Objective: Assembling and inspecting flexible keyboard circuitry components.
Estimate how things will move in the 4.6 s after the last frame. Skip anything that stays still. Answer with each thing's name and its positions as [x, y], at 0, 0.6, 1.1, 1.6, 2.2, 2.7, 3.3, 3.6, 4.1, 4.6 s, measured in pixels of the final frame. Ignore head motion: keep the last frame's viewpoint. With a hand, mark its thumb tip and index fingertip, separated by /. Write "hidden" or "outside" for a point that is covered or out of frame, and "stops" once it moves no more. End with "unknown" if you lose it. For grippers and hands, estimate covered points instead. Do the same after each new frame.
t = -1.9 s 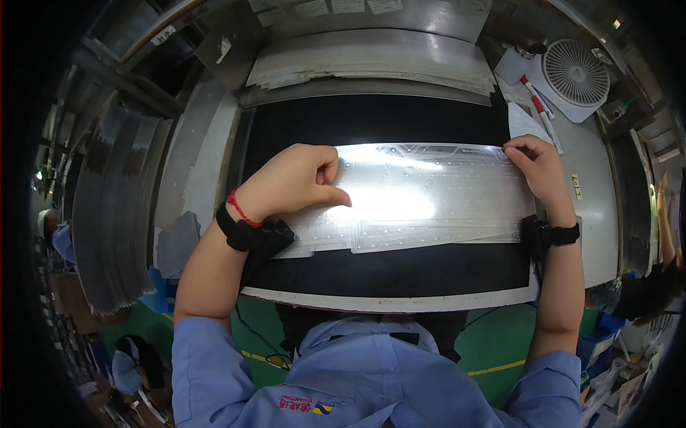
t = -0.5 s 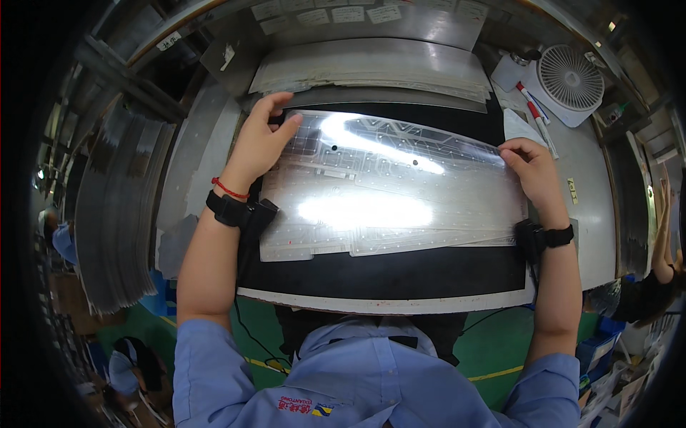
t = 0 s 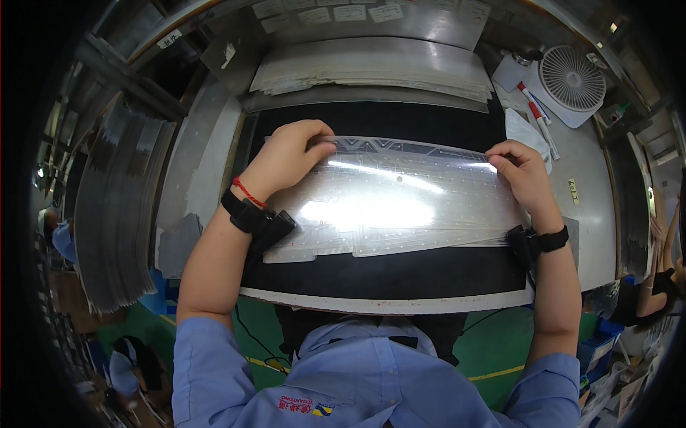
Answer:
left hand: [331, 147]/[326, 140] [335, 162]/[325, 146] [337, 162]/[327, 144] [313, 132]/[309, 137] [323, 138]/[310, 152] [327, 140]/[319, 134] [300, 120]/[292, 140] [283, 107]/[284, 122] [335, 149]/[324, 144] [293, 118]/[286, 134]

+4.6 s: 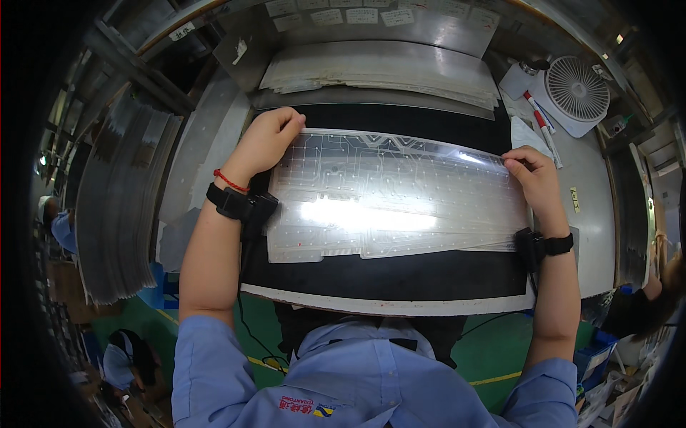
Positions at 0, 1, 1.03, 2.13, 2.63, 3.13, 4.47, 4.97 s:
clear keyboard circuit sheet: [399, 180] [407, 144] [407, 144] hidden hidden hidden hidden hidden
left hand: [303, 117]/[295, 133] [299, 115]/[308, 123] [299, 114]/[308, 122] [316, 128]/[321, 118] [330, 172]/[326, 168] stops

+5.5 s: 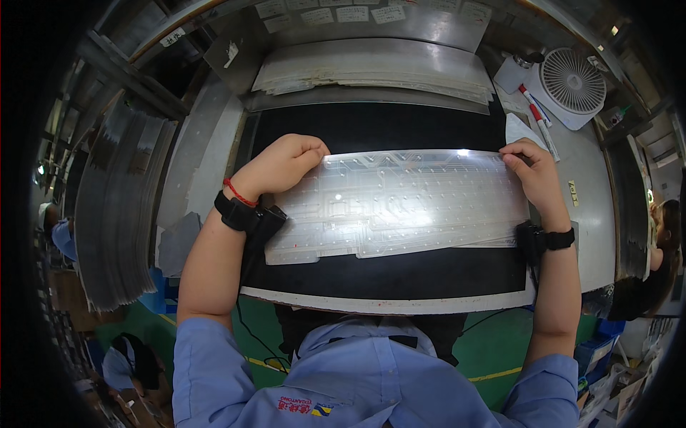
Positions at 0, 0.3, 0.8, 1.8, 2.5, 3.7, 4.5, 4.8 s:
left hand: [327, 160]/[322, 166] [327, 152]/[320, 162] [324, 156]/[318, 143] [329, 158]/[321, 150] [322, 157]/[319, 153] [317, 141]/[316, 131] [318, 166]/[329, 152] [315, 156]/[309, 151]

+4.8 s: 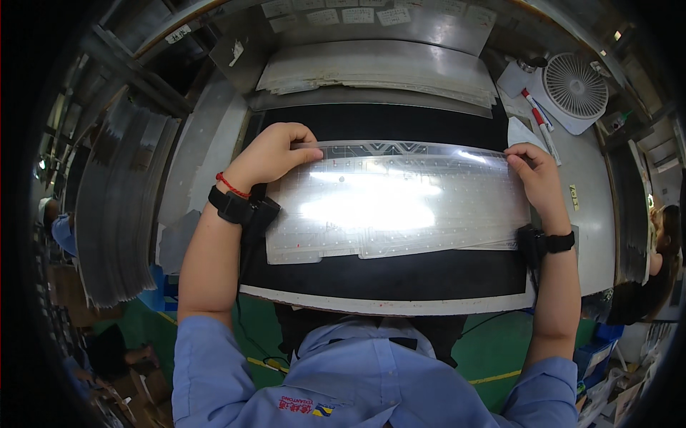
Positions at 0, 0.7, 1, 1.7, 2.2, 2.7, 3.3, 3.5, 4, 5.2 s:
left hand: [318, 157]/[311, 152] [326, 145]/[321, 134] [329, 156]/[320, 156] [301, 119]/[305, 125] [333, 155]/[319, 149] [301, 120]/[306, 127] [328, 149]/[318, 147] [330, 153]/[318, 149] [324, 145]/[320, 144] [323, 147]/[311, 143]

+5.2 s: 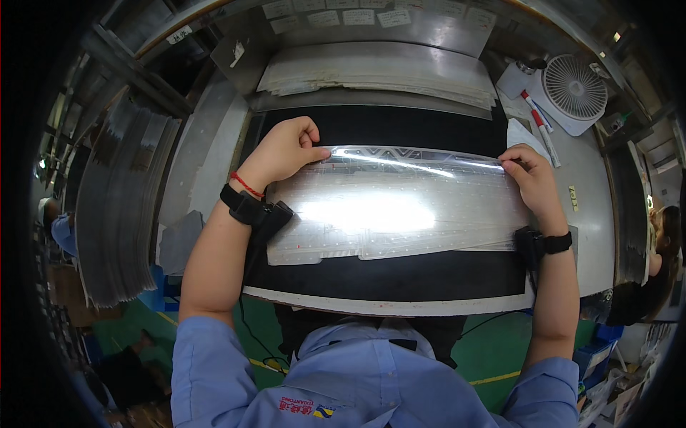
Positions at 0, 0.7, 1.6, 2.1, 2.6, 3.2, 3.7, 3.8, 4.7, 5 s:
clear keyboard circuit sheet: [397, 189] [401, 184] [420, 204] [412, 208] [402, 208] [394, 210] [394, 212] [392, 208] [397, 203] [397, 201]
white wiping cloth: [522, 135] [522, 135] [525, 145] [552, 144] [329, 199] [336, 202] [494, 124] [531, 132] [546, 135] [546, 135]
left hand: [325, 148]/[312, 144] [322, 128]/[318, 117] [314, 161]/[331, 159] [314, 184]/[330, 177] [312, 194]/[325, 175] [312, 195]/[322, 173] [313, 180]/[329, 162] [314, 171]/[330, 153] [321, 173]/[333, 154] [322, 170]/[332, 149]
right hand: [505, 164]/[503, 160] [510, 158]/[506, 155] [533, 150]/[540, 137] [560, 129]/[561, 136] [355, 209]/[348, 201] [363, 218]/[364, 215] [513, 134]/[509, 121] [540, 137]/[543, 113] [504, 173]/[514, 162] [505, 171]/[515, 161]

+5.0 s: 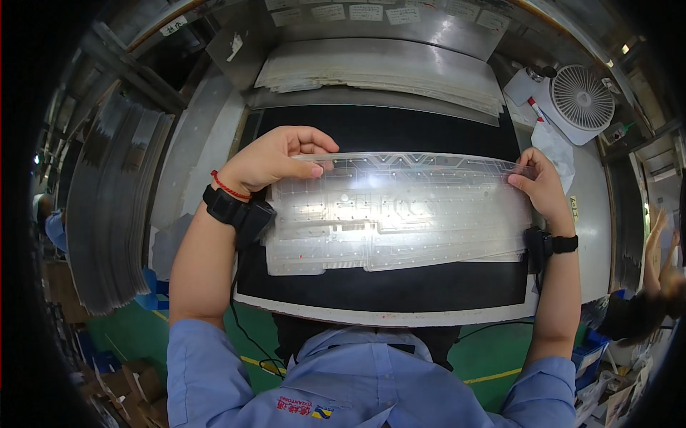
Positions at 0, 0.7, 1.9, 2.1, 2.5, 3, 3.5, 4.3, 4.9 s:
clear keyboard circuit sheet: [400, 208] [403, 194] [413, 146] [416, 139] [389, 89] [387, 69] stops
clear keyboard circuit sheet: hidden hidden [396, 215] [396, 215] [396, 215] [402, 211] [408, 209] [407, 206] [407, 202]
left hand: [325, 175]/[335, 152] [324, 159]/[327, 137] [293, 105]/[304, 101] [303, 112]/[315, 112] [266, 93]/[281, 92] [322, 156]/[328, 139] [330, 175]/[338, 155] [329, 168]/[336, 146] [331, 154]/[332, 138]
right hand: [510, 180]/[520, 170] [510, 179]/[521, 170] [524, 159]/[533, 157] [525, 158]/[533, 154] [526, 153]/[526, 137] [514, 173]/[511, 168] [519, 162]/[517, 161] stops

